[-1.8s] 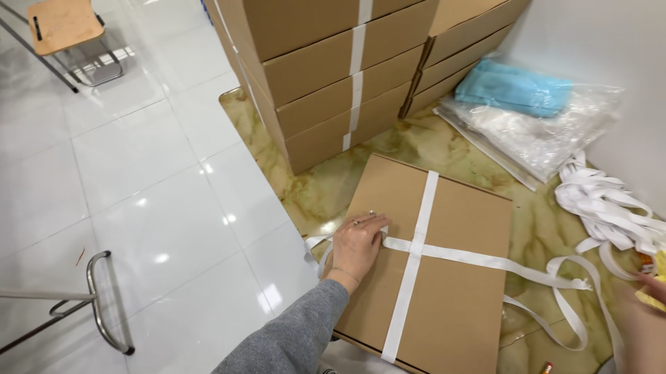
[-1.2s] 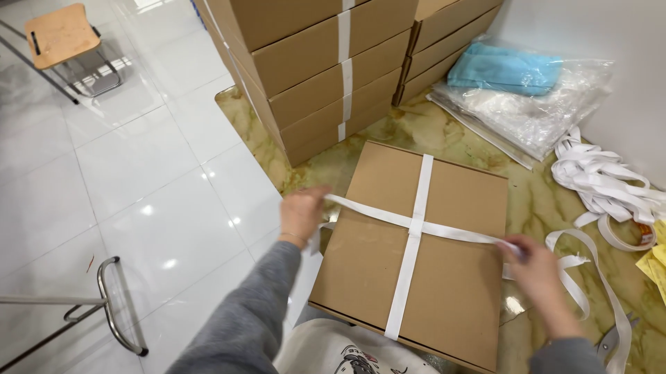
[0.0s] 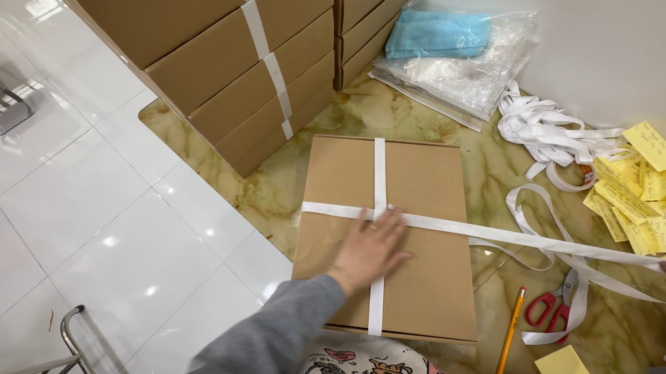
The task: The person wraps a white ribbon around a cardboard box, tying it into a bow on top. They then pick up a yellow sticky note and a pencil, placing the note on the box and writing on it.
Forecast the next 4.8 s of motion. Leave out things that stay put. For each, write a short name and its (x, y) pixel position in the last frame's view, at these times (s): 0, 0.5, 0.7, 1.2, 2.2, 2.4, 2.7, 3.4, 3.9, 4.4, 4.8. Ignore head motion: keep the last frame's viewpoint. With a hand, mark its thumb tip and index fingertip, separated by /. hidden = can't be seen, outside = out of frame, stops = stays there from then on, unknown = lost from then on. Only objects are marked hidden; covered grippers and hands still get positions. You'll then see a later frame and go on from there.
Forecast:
white ribbon: (380, 216) (380, 220) (379, 218) (377, 219) (382, 239) (379, 238) (377, 227) (373, 233) (379, 228) (381, 214) (385, 214)
left hand: (407, 251)/(402, 222) (439, 260)/(425, 221) (438, 258)/(425, 220) (440, 255)/(432, 218) (324, 271)/(320, 284) (272, 279)/(269, 299) (202, 277)/(211, 283) (396, 273)/(385, 293) (402, 270)/(403, 280) (388, 251)/(372, 247) (379, 239)/(372, 241)

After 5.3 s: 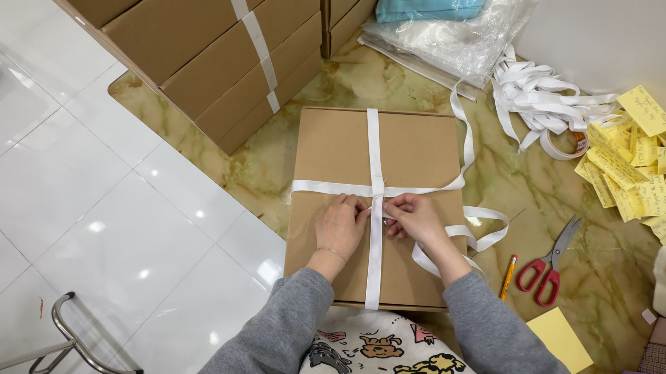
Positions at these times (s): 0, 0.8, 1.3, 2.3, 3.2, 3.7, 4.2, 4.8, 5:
left hand: (367, 213)/(362, 212) (223, 209)/(220, 214) (313, 211)/(311, 199) (336, 225)/(332, 216) (257, 213)/(258, 231) (273, 194)/(282, 192) (266, 188)/(279, 184) (265, 193)/(278, 191) (264, 194)/(277, 191)
right hand: (385, 207)/(387, 207) (386, 204)/(376, 185) (377, 198)/(371, 189) (422, 203)/(417, 189) (480, 204)/(473, 208) (475, 179)/(476, 179) (637, 201)/(617, 214) (500, 197)/(470, 226) (481, 194)/(461, 214)

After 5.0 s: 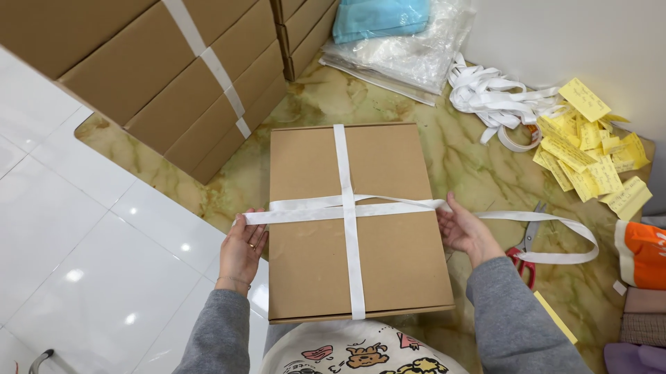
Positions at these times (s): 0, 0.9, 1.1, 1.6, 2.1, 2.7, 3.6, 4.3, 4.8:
white ribbon: (349, 205) (349, 202) (352, 201) (357, 197) (362, 193) (365, 196) (362, 192) (351, 191) (352, 193)
left hand: (239, 214)/(252, 210) (230, 191)/(243, 182) (309, 140)/(318, 136) (376, 148)/(376, 173) (366, 138)/(376, 171) (363, 191)/(364, 202) (356, 163)/(351, 161) (214, 194)/(212, 176) (229, 185)/(250, 166)
right hand: (449, 189)/(435, 210) (480, 177)/(475, 176) (430, 144)/(427, 142) (367, 168)/(377, 188) (378, 162)/(373, 147) (390, 201)/(386, 208) (371, 197)/(359, 199) (408, 195)/(404, 183) (421, 199)/(419, 189)

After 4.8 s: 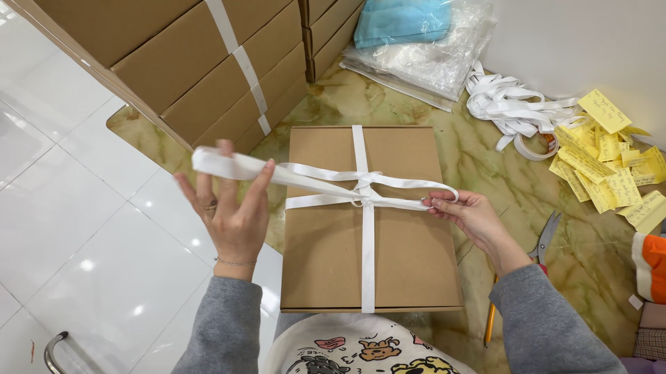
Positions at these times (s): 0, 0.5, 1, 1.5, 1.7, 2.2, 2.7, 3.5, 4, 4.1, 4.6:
flat brown cardboard box: (367, 211) (367, 211) (367, 211) (367, 211) (367, 211) (367, 211) (367, 211) (355, 204) (324, 187) (326, 186) (347, 187)
white ribbon: (365, 194) (366, 192) (367, 197) (364, 203) (365, 197) (367, 203) (371, 199) (313, 176) stops
left hand: (251, 179)/(271, 161) (203, 178)/(178, 155) (178, 167)/(128, 113) (131, 188)/(135, 180) (130, 213)/(152, 217) (142, 228)/(160, 228) (200, 227)/(175, 203) (274, 265)/(271, 266) (296, 258)/(299, 260) (302, 258)/(305, 260) (267, 258)/(239, 259)
right hand: (433, 204)/(431, 195) (429, 207)/(425, 199) (429, 207)/(424, 200) (438, 208)/(431, 200) (465, 201)/(460, 197) (475, 221)/(475, 219) (558, 193)/(558, 191) (438, 248)/(427, 247) (392, 243)/(385, 239) (392, 241)/(386, 238) (418, 240)/(409, 239)

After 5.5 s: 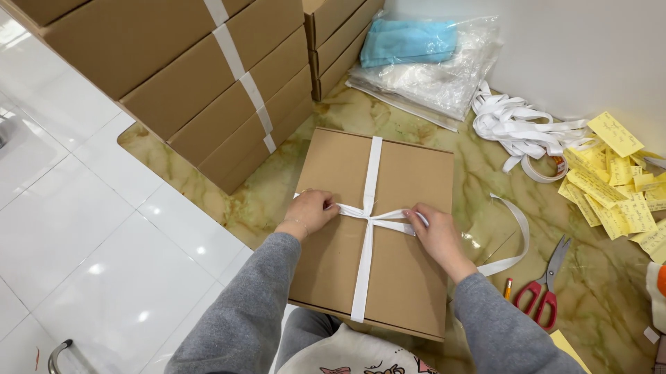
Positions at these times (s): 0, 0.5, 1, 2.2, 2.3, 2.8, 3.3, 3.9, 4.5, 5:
white ribbon: (369, 218) (369, 213) (368, 209) (370, 203) (370, 204) (366, 200) (367, 204) (365, 211) (364, 209) (368, 214)
left hand: (336, 208)/(330, 211) (333, 213)/(328, 225) (377, 175)/(380, 181) (367, 200)/(367, 180) (365, 198)/(368, 180) (365, 187)/(367, 182) (327, 197)/(325, 184) (318, 204)/(302, 191) (333, 279)/(333, 268) (325, 199)/(312, 200)
right hand: (407, 214)/(409, 218) (409, 217)/(412, 223) (405, 184)/(401, 185) (378, 192)/(374, 186) (381, 199)/(375, 194) (377, 200)/(368, 196) (413, 208)/(408, 203) (433, 226)/(440, 197) (465, 216)/(457, 209) (415, 228)/(423, 222)

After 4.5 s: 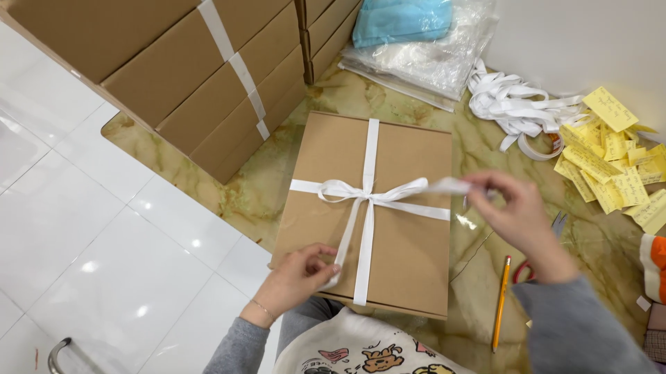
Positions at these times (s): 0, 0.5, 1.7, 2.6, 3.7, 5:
white ribbon: (367, 195) (369, 198) (369, 198) (371, 197) (372, 175) (372, 175)
yellow-orange pencil: (501, 301) (501, 301) (501, 301) (501, 301) (501, 301) (580, 344)
blank yellow sticky note: (564, 313) (564, 313) (564, 313) (564, 313) (564, 313) (552, 348)
left hand: (337, 268)/(335, 256) (324, 187)/(310, 188) (307, 191)/(305, 192) (298, 197)/(289, 200) (309, 245)/(269, 226) (404, 249)/(411, 249)
right hand: (469, 198)/(460, 191) (417, 212)/(424, 206) (429, 188)/(426, 198) (440, 187)/(447, 187) (454, 258)/(451, 257) (535, 354)/(556, 367)

